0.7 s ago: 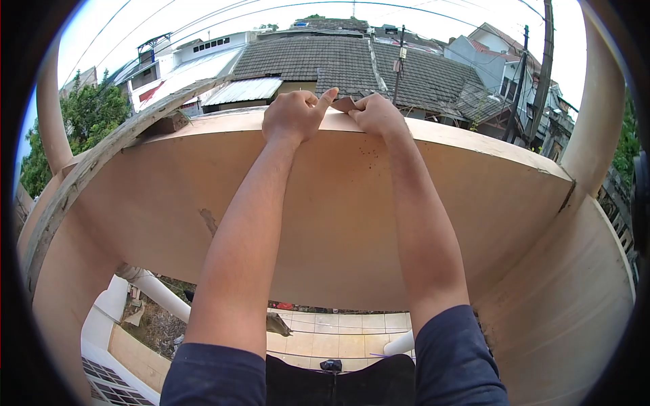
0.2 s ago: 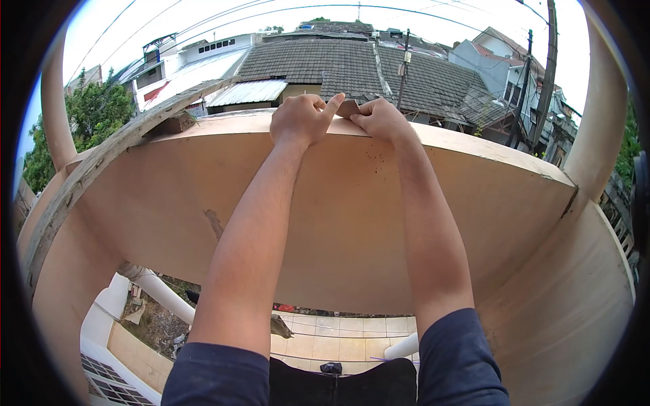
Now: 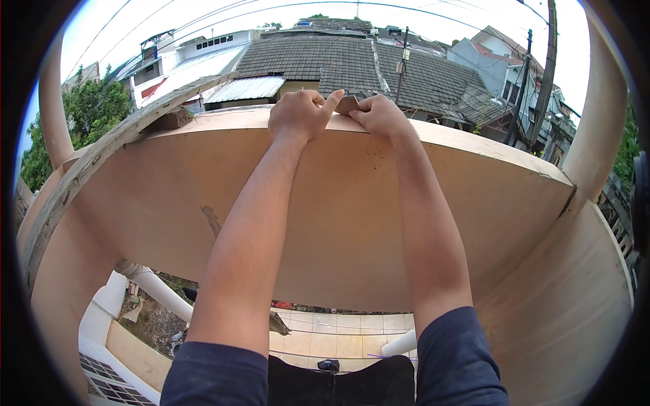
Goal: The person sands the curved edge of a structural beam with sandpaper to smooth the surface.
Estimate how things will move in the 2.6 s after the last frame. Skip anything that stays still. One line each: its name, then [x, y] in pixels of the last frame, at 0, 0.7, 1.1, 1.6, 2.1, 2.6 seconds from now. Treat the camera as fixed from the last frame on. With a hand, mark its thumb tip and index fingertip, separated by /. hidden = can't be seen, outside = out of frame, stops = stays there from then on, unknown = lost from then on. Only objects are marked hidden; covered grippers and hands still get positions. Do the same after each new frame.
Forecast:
left hand: [343, 96]/[321, 110] [341, 96]/[320, 110] [341, 97]/[320, 110] [344, 95]/[316, 94] [348, 94]/[314, 85] [350, 94]/[316, 83]
right hand: [352, 116]/[351, 113] [351, 113]/[351, 112] [353, 115]/[357, 116] [362, 115]/[368, 115] [361, 116]/[362, 117] [344, 118]/[346, 123]

